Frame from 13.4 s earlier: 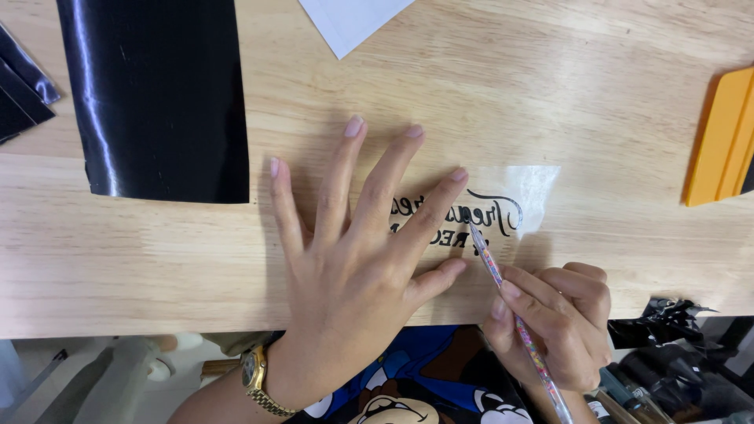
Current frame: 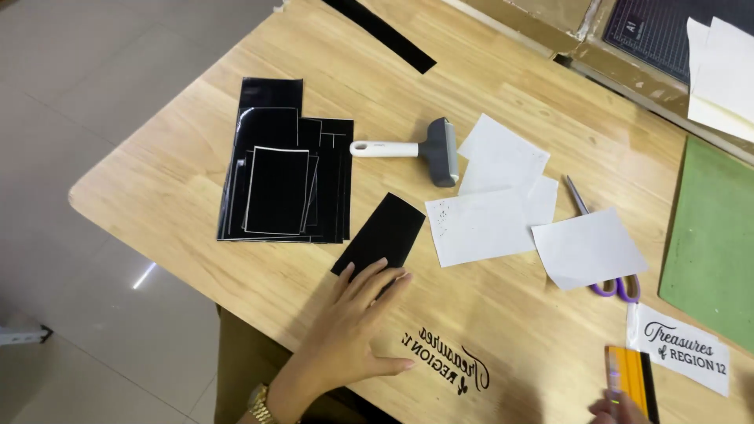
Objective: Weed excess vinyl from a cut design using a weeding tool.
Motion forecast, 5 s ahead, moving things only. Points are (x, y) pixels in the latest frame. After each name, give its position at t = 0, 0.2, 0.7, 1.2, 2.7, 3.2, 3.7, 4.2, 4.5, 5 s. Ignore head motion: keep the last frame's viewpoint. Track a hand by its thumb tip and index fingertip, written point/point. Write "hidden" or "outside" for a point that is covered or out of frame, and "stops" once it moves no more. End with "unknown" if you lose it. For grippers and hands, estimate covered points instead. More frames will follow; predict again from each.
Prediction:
weeding pen with colorful glitter barrel: (614, 395) (552, 403) outside (481, 418) (475, 413) (473, 412) (477, 415) outside outside outside
left hand: (413, 364)/(406, 272) (403, 343)/(396, 280) (455, 386)/(456, 324) (456, 381)/(457, 319) (458, 378)/(456, 321) (458, 378)/(458, 319) (458, 381)/(459, 321) (467, 384)/(467, 319) (472, 381)/(469, 327) (472, 378)/(464, 325)
right hand: (592, 406)/(591, 389) (551, 402)/(552, 392) (583, 423)/(585, 414) (471, 408)/(474, 406) (466, 399)/(470, 400) (464, 399)/(467, 397) (469, 402)/(472, 400) outside outside outside

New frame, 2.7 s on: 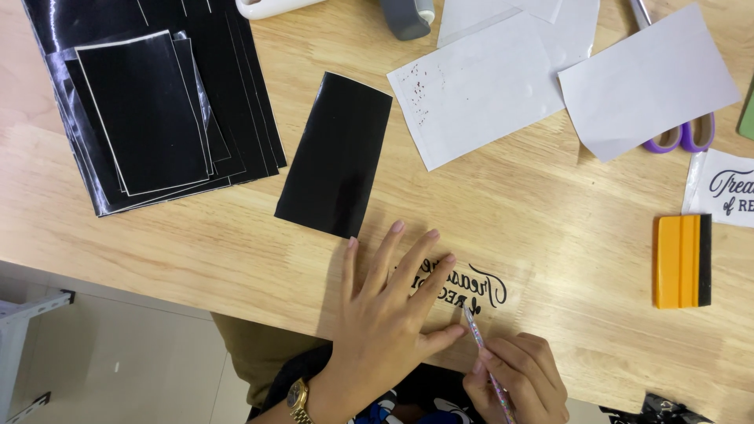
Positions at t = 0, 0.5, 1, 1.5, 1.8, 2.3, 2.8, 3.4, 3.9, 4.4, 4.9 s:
weeding pen with colorful glitter barrel: (490, 370) (487, 369) (493, 371) outside outside outside outside outside outside outside outside
left hand: (465, 327)/(454, 263) (465, 325)/(456, 259) (465, 328)/(457, 262) (477, 330)/(468, 257) (483, 324)/(473, 264) (482, 319)/(466, 259) (476, 321)/(460, 259) (480, 321)/(467, 259) (479, 322)/(466, 260) (478, 322)/(466, 260) (491, 330)/(475, 256)
right hand: (477, 354)/(482, 354) (475, 352)/(478, 351) (481, 355)/(485, 354) (728, 423)/outside outside outside outside outside outside outside (648, 420)/(642, 406)

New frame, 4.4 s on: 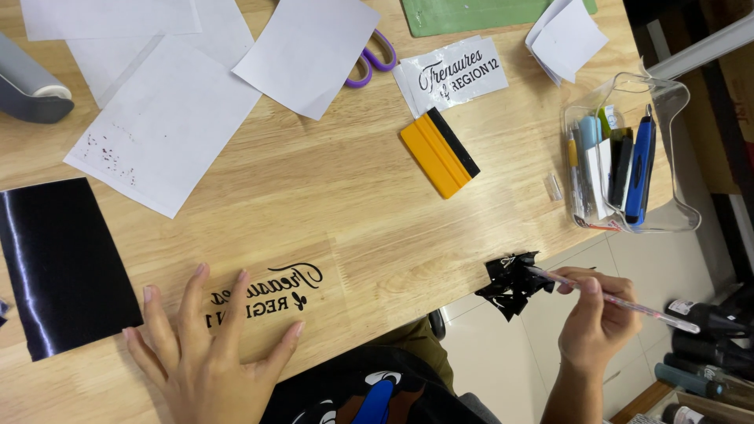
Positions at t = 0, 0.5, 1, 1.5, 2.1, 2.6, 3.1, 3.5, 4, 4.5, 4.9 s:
weeding pen with colorful glitter barrel: (610, 299) (468, 313) (321, 332) (313, 330) stops
left hand: (296, 317)/(245, 276) (302, 319)/(242, 271) (291, 310)/(227, 264) (284, 307)/(225, 266) stops
right hand: (589, 278)/(581, 287) (441, 304)/(438, 295) (298, 318)/(306, 315) (296, 318)/(301, 315) stops

